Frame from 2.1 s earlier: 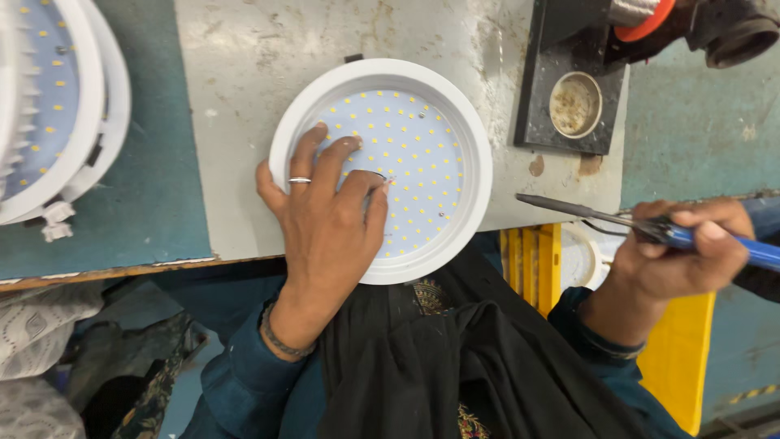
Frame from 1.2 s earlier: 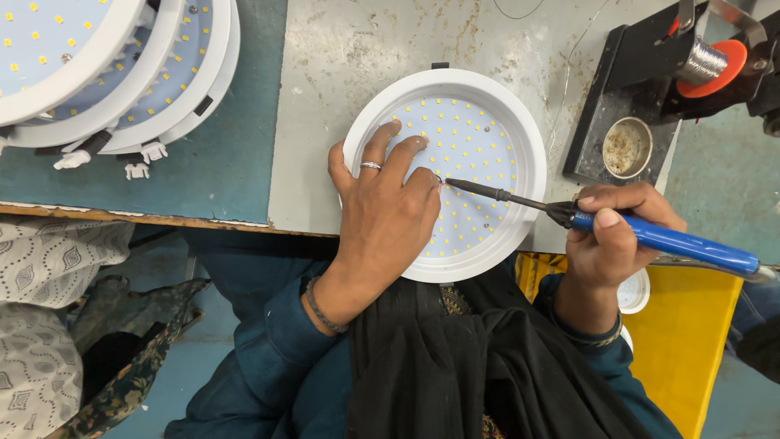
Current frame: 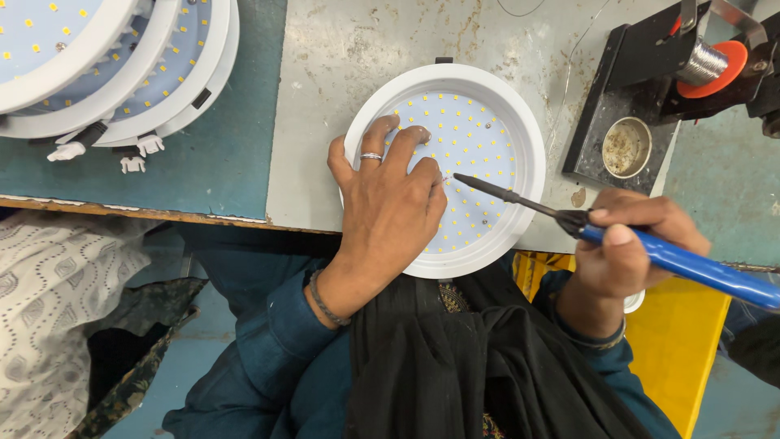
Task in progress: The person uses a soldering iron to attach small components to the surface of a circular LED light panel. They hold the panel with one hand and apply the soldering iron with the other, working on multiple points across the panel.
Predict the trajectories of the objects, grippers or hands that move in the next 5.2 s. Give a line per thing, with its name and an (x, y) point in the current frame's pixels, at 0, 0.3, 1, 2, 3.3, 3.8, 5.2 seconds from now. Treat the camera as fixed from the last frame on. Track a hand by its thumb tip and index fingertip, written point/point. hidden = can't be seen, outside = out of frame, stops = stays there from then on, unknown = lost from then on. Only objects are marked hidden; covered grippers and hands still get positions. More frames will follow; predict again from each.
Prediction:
blue-handled soldering iron: (615, 238) (625, 232) (665, 210) (535, 169) (622, 202) (620, 218) (626, 210)
round white LED panel: (444, 172) (445, 171) (451, 155) (456, 129) (462, 126) (460, 129) (455, 125)
left hand: (437, 183)/(430, 181) (435, 184)/(428, 180) (373, 146)/(378, 82) (457, 156)/(451, 149) (449, 142)/(442, 145) (446, 146)/(443, 143) (447, 141)/(444, 136)
right hand: (621, 226)/(619, 218) (638, 223)/(627, 216) (694, 238)/(677, 175) (504, 198)/(527, 177) (632, 248)/(641, 188) (641, 220)/(637, 198) (642, 205)/(663, 188)

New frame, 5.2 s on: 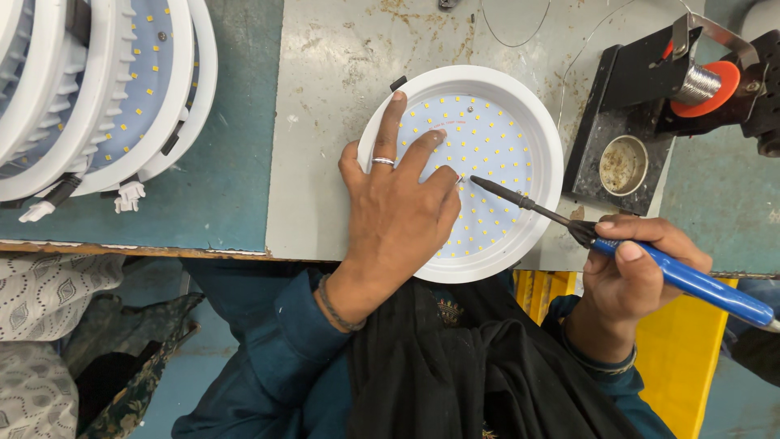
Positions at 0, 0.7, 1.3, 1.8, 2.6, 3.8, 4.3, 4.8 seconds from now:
blue-handled soldering iron: (622, 251) (623, 251) (617, 250) (609, 251) (614, 252) (613, 253) (623, 250) (637, 244)
right hand: (637, 248)/(656, 231) (639, 246)/(659, 228) (634, 249)/(647, 230) (619, 249)/(604, 234) (620, 249)/(603, 235) (614, 249)/(648, 233) (635, 245)/(659, 229) (654, 245)/(673, 226)

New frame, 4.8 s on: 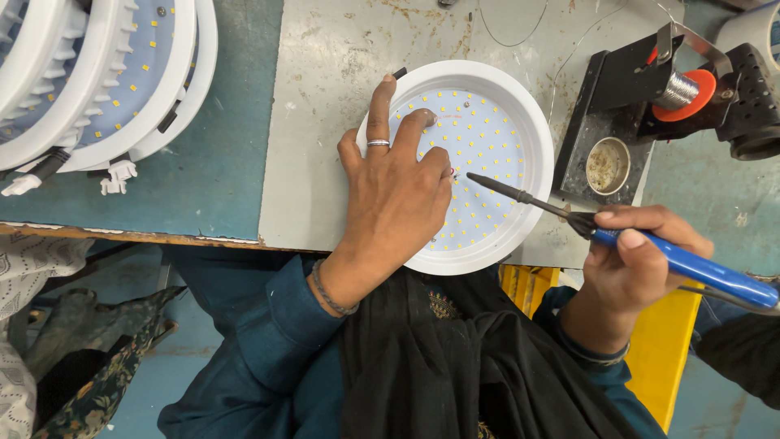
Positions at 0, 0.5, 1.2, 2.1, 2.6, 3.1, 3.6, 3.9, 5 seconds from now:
blue-handled soldering iron: (619, 238) (612, 226) (607, 219) (612, 229) (617, 228) (649, 297) (550, 296) (551, 298) (771, 208)
left hand: (446, 180)/(437, 176) (448, 181)/(437, 176) (449, 183)/(439, 177) (447, 181)/(437, 175) (448, 181)/(438, 175) (444, 187)/(434, 182) (448, 178)/(441, 177) (448, 177)/(441, 176) (460, 189)/(453, 182)
right hand: (635, 238)/(652, 220) (634, 222)/(643, 210) (634, 217)/(617, 209) (631, 229)/(642, 213) (652, 230)/(641, 218) (663, 312)/(656, 286) (506, 305)/(524, 296) (507, 306)/(527, 295) (718, 201)/(776, 190)

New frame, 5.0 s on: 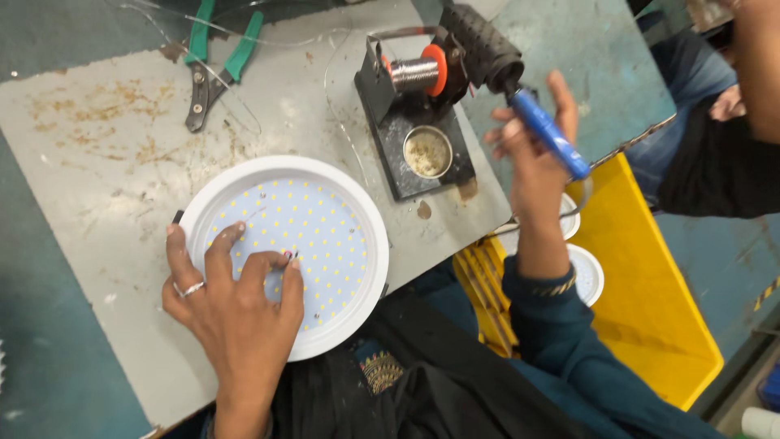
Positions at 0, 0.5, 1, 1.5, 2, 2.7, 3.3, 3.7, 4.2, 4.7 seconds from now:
round white LED panel: (284, 256) (286, 249) (283, 249) (282, 257) (284, 258) (297, 245) (295, 244) (283, 250) (279, 254) (288, 244)
right hand: (512, 128)/(547, 91) (471, 173)/(443, 161) (468, 169)/(446, 163) (468, 200)/(450, 180) (362, 283)/(315, 255) (360, 279)/(318, 255) (357, 281)/(313, 249) (365, 274)/(329, 237) (471, 223)/(433, 201) (485, 216)/(466, 170)

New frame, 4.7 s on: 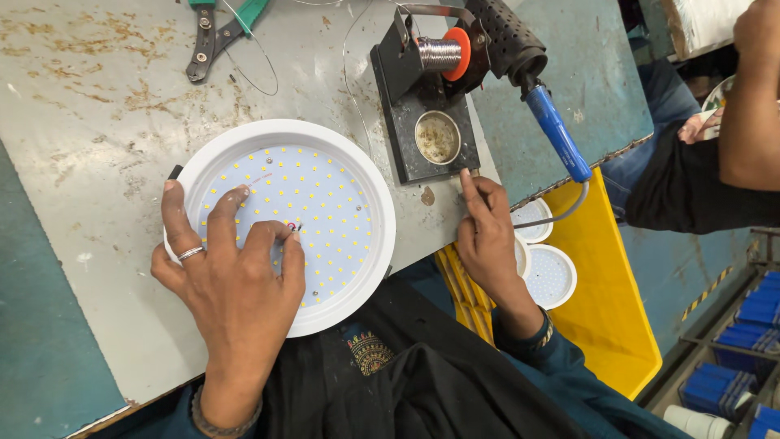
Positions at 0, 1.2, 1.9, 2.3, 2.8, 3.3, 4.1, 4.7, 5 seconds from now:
blue-handled soldering iron: (545, 112) (562, 132) (535, 209) (535, 211) (528, 213) (527, 220) (527, 234) (530, 200) (468, 214)
round white LED panel: (282, 227) (286, 229) (283, 239) (282, 235) (284, 232) (283, 232) (281, 231) (279, 244) (288, 239)
right hand: (473, 220)/(462, 173) (563, 135)/(572, 114) (558, 186)/(544, 201) (567, 196)/(556, 203) (560, 196)/(549, 204) (554, 204)/(546, 206) (536, 227)/(542, 221) (568, 175)/(549, 190) (510, 187)/(495, 199)

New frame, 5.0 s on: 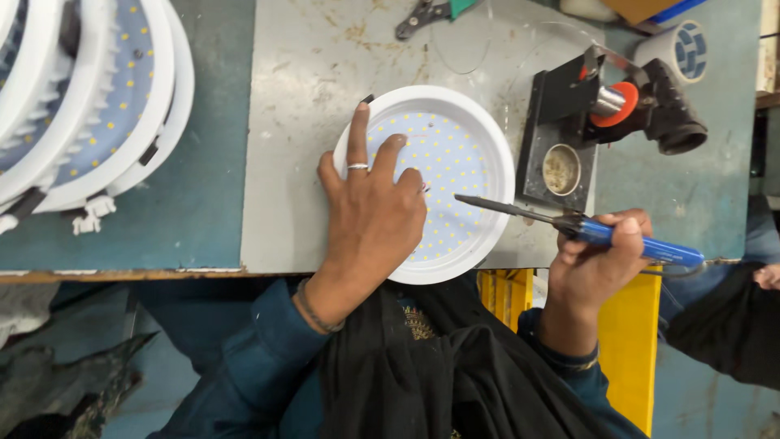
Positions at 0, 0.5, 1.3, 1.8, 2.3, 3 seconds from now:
blue-handled soldering iron: (591, 230) (560, 223) (619, 235) (568, 215) (666, 290) (585, 277)
round white LED panel: (424, 184) (423, 181) (423, 180) (420, 170) (420, 166) (426, 172)
right hand: (634, 225)/(608, 232) (597, 216)/(579, 222) (654, 249)/(638, 227) (533, 231)/(554, 229) (610, 273)/(647, 294) (570, 290)/(593, 278)

